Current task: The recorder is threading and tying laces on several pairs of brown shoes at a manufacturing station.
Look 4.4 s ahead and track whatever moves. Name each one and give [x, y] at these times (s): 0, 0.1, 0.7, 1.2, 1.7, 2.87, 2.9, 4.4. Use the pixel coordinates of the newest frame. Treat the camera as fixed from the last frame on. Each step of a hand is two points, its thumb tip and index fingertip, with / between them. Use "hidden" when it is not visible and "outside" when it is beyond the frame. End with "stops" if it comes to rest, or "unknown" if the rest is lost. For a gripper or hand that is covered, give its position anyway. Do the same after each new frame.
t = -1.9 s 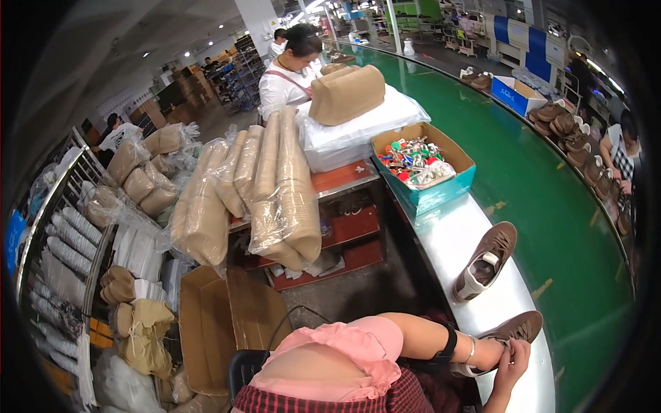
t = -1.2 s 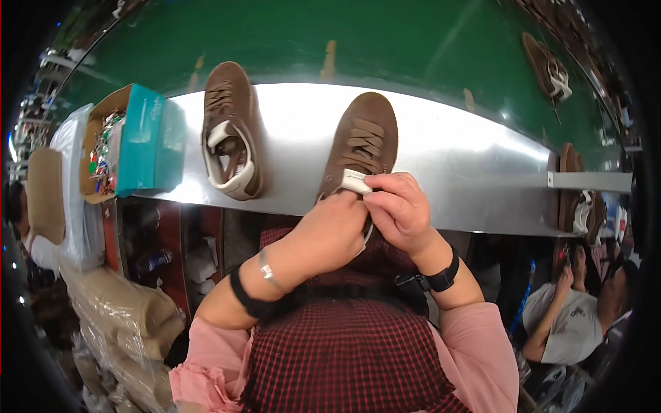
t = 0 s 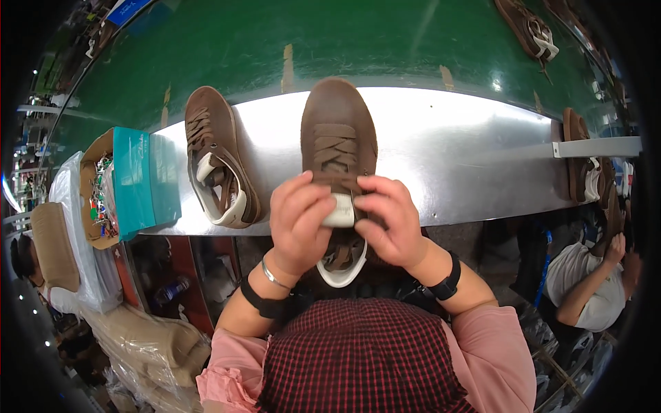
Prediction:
brown sneaker with white lining: [340, 178] [338, 184] [344, 188] [342, 187] [352, 184] [346, 164] [345, 167] [344, 174]
left hand: [325, 209]/[331, 199] [324, 201]/[331, 187] [323, 199]/[332, 188] [331, 194]/[335, 184] [337, 188]/[340, 179] [397, 222]/[378, 204] [392, 226]/[375, 206] [340, 175]/[342, 161]
right hand: [360, 221]/[362, 201] [365, 192]/[364, 178] [341, 159]/[337, 153] [362, 156]/[354, 158] [375, 151]/[368, 158] [370, 194]/[365, 188] [376, 197]/[373, 191] [363, 205]/[371, 181]

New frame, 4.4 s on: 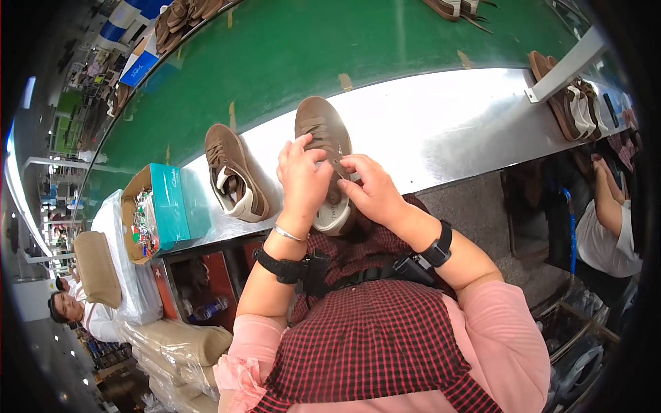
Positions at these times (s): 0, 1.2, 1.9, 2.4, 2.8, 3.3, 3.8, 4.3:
brown sneaker with white lining: [326, 165] [322, 149] stops
small white tag with metal clasp: hidden hidden hidden hidden hidden hidden [278, 214] [333, 209]
left hand: [323, 167]/[324, 157] [270, 176]/[256, 164] [143, 225]/[143, 221] [174, 212]/[172, 207] [165, 212]/[166, 209] [135, 226]/[138, 221] [284, 227]/[279, 206] [329, 222]/[322, 204]
right hand: [343, 184]/[344, 164] [225, 354]/[240, 355] [313, 373]/[315, 374] [282, 253]/[304, 261] [312, 200]/[328, 215] [315, 196]/[330, 214] [284, 211]/[278, 218] [347, 205]/[334, 200]

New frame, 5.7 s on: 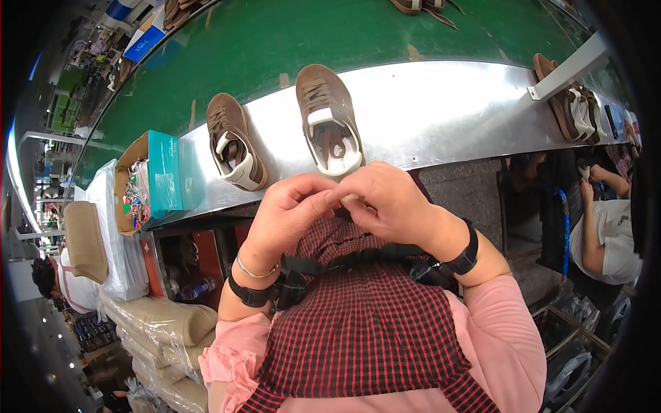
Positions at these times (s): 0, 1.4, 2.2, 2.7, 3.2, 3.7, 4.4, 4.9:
small white tag with metal clasp: [349, 198] [362, 170] [341, 111] [343, 112] [344, 113] [344, 108] [346, 118] [336, 115]
left hand: [335, 194]/[341, 192] [359, 176]/[352, 160] [320, 113]/[326, 104] [321, 110]/[325, 102] [334, 126]/[329, 113] stops
right hand: [349, 201]/[336, 189] [363, 165]/[367, 158] [351, 110]/[348, 102] [341, 106]/[337, 100] [345, 125]/[347, 115] [351, 110]/[352, 101] [350, 122]/[349, 116] [341, 113]/[340, 108]

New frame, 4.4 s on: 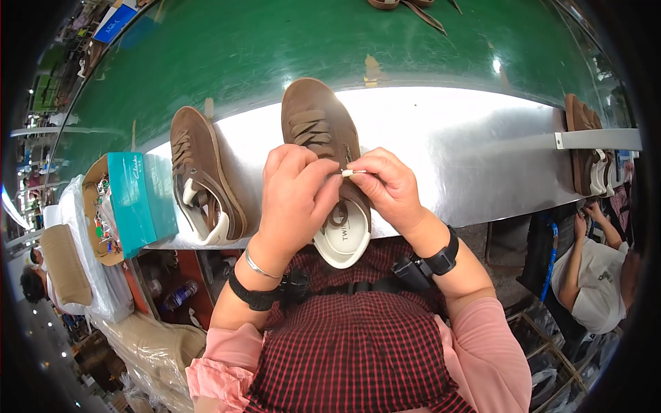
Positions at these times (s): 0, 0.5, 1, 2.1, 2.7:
brown sneaker with white lining: [327, 168] [322, 170] [325, 173] [319, 154] [302, 170]
small white tag with metal clasp: [348, 172] [334, 158] [342, 167] [352, 184] [327, 155]
left hand: [332, 179]/[331, 167] [335, 182]/[330, 171] [337, 189]/[328, 169] [339, 210]/[330, 183] [275, 184]/[278, 165]
right hand: [352, 177]/[352, 167] [341, 158]/[340, 145] [344, 172]/[338, 157] [351, 186]/[348, 165] [337, 173]/[329, 156]

